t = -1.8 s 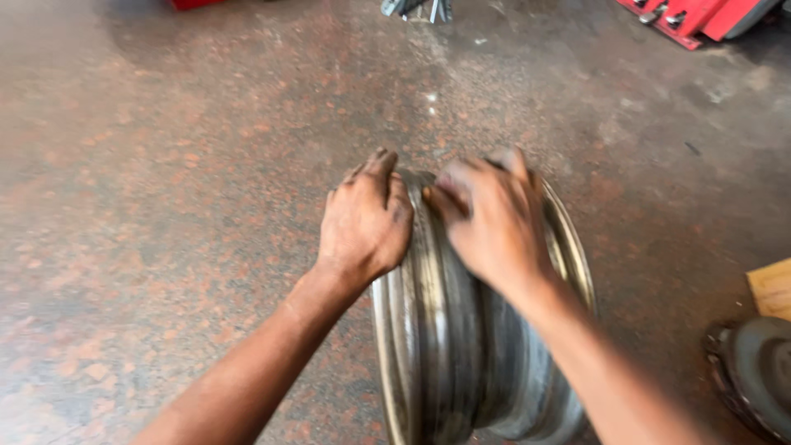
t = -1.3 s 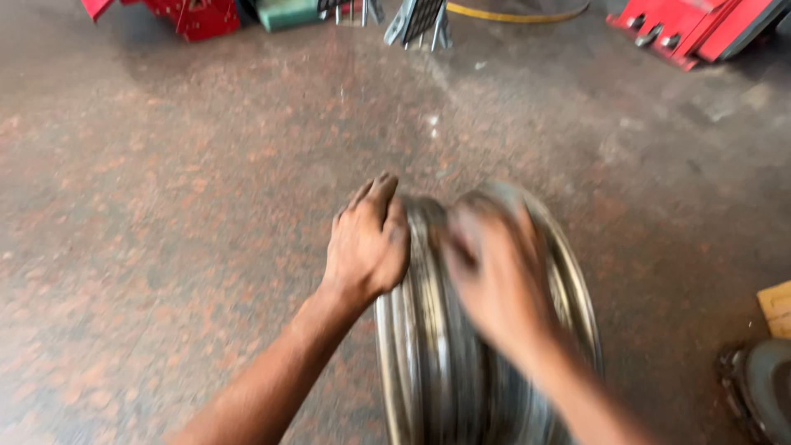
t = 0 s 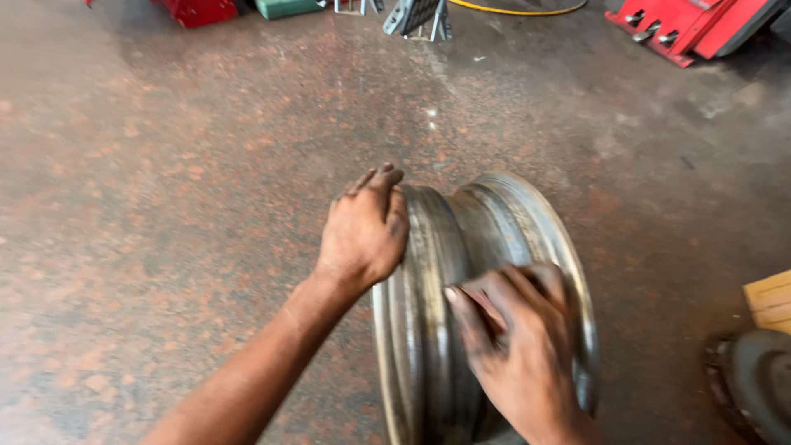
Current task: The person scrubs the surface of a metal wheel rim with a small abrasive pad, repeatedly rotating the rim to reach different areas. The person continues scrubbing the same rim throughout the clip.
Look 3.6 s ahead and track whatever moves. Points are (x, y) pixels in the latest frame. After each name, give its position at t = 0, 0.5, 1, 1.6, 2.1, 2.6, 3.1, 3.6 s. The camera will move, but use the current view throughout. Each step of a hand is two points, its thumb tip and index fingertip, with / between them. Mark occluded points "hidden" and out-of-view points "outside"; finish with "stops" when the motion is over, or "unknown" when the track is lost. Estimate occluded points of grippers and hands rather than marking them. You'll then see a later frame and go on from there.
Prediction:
small maroon abrasive pad: (484, 314) (475, 269) (456, 229) (479, 287) (447, 213) (472, 278) (468, 301) (442, 205)
right hand: (452, 281)/(467, 285) (452, 257)/(461, 248) (432, 239)/(445, 236) (450, 267)/(460, 264) (436, 229)/(447, 225) (439, 269)/(449, 251) (439, 277)/(450, 274) (430, 216)/(440, 216)

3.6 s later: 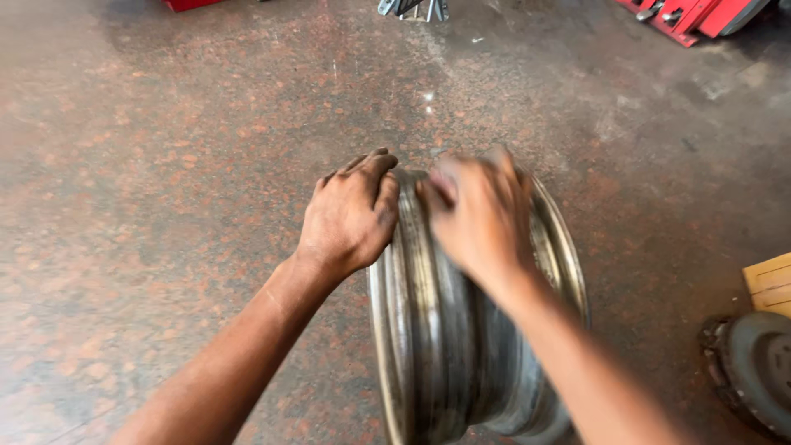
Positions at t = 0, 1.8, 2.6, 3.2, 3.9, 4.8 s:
silver metal wheel rim: (477, 307) (468, 299) (472, 289) (490, 299) (485, 301) (494, 296)
left hand: (387, 174)/(386, 156) (438, 188)/(436, 168) (377, 152)/(368, 135) (393, 159)/(390, 145) (397, 160)/(394, 147) (398, 160)/(398, 147)

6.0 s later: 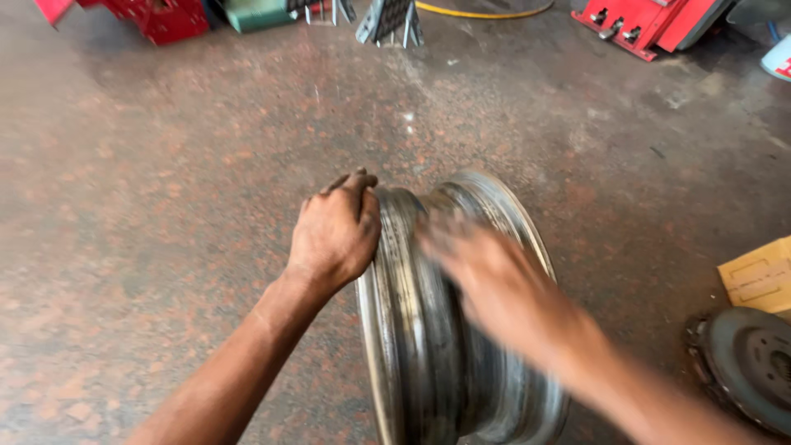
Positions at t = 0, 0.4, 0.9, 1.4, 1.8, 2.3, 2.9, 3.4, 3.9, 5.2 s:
silver metal wheel rim: (460, 315) (463, 314) (469, 316) (455, 310) (457, 310) (455, 315) (460, 311) (456, 321) (457, 316) (452, 301)
left hand: (367, 193)/(369, 181) (371, 193)/(372, 179) (376, 189)/(365, 163) (369, 189)/(366, 171) (366, 191)/(365, 174) (360, 189)/(358, 175) (358, 183)/(359, 171) (360, 193)/(360, 180) (357, 185)/(358, 172) (381, 187)/(374, 175)
right hand: (479, 270)/(425, 242) (475, 266)/(423, 225) (471, 257)/(419, 222) (481, 275)/(423, 243) (479, 301)/(420, 261) (475, 294)/(423, 250) (482, 298)/(426, 264) (472, 268)/(415, 238) (466, 258)/(409, 234) (462, 247)/(412, 198)

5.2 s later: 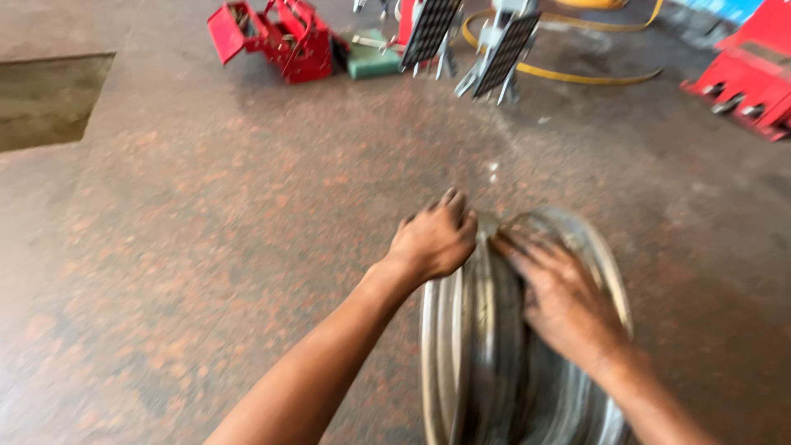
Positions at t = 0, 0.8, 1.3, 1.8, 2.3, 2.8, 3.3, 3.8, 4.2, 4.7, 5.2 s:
silver metal wheel rim: (524, 344) (520, 338) (524, 334) (520, 333) (522, 336) (513, 325) (508, 324) (508, 327) (506, 322) stops
small maroon abrasive pad: hidden hidden hidden hidden hidden (515, 258) (506, 276) (502, 247) (497, 260) (503, 323) (503, 277)
left hand: (472, 224)/(464, 212) (457, 210)/(451, 190) (457, 220)/(453, 199) (459, 210)/(455, 191) (459, 205)/(452, 189) (453, 202)/(452, 186) (447, 198)/(447, 183) stops
right hand: (542, 293)/(500, 237) (540, 316)/(494, 265) (548, 314)/(500, 273) (542, 294)/(496, 255) (530, 331)/(498, 277) (506, 289)/(493, 272) (495, 274)/(513, 265) (485, 251)/(493, 243) (481, 262)/(493, 265) (484, 284)/(495, 280) (482, 266)/(494, 266)

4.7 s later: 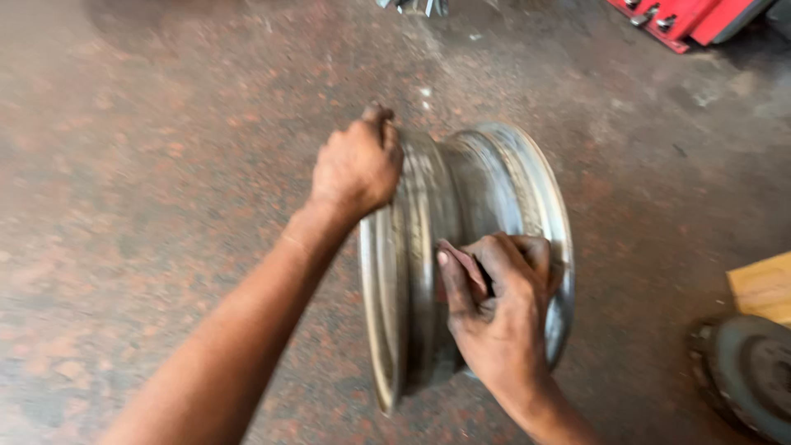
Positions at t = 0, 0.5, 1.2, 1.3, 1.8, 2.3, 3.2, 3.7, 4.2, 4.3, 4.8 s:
small maroon abrasive pad: (462, 269) (460, 219) (455, 172) (472, 264) (467, 211) (453, 171) (471, 266) (454, 218) (453, 169) (467, 236) (449, 239)
left hand: (387, 128)/(384, 116) (392, 128)/(385, 113) (391, 122)/(388, 114) (394, 122)/(392, 113) (392, 127)/(388, 114) (395, 129)/(392, 117) (391, 128)/(391, 115) (394, 127)/(393, 117) (401, 125)/(399, 114) (403, 124)/(397, 113) (378, 121)/(378, 113)
right hand: (440, 229)/(451, 223) (437, 208)/(450, 207) (437, 186)/(455, 182) (446, 212)/(467, 206) (446, 203)/(458, 201) (443, 193)/(454, 192) (446, 220)/(457, 221) (440, 209)/(454, 215) (443, 184)/(454, 185) (449, 209)/(455, 212) (432, 208)/(444, 223)

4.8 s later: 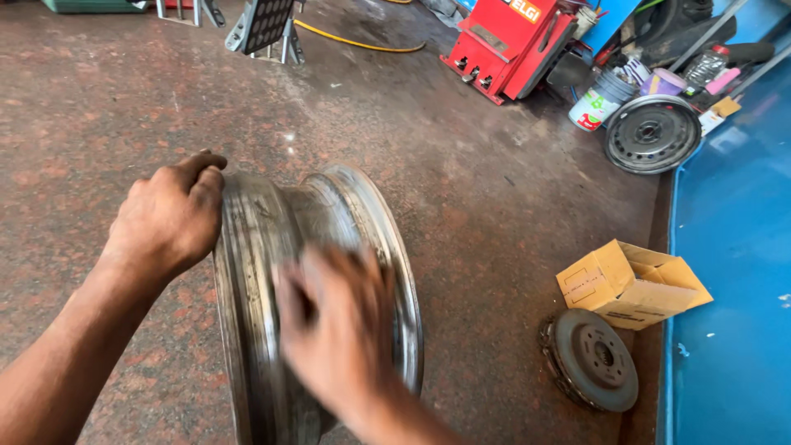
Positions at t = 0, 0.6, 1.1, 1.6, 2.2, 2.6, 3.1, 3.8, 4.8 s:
silver metal wheel rim: (318, 319) (318, 325) (338, 316) (330, 315) (340, 318) (337, 315) (334, 316) (332, 317) (329, 322)
small maroon abrasive pad: (298, 294) (288, 274) (328, 316) (306, 239) (335, 308) (328, 293) (321, 244) (322, 260) (298, 231)
left hand: (207, 170)/(213, 159) (211, 178)/(214, 163) (224, 176)/(226, 163) (230, 177)/(233, 165) (229, 179)/(233, 163) (225, 187)/(231, 172) (230, 193)/(233, 177) (223, 188)/(230, 173) (222, 194)/(229, 177)
right hand: (275, 263)/(291, 277) (272, 251)/(283, 251) (289, 283)/(298, 276) (291, 248)/(307, 242) (295, 271)/(300, 254) (295, 263)/(301, 254) (298, 238)/(310, 235) (295, 250)/(310, 233) (280, 234)/(293, 219)

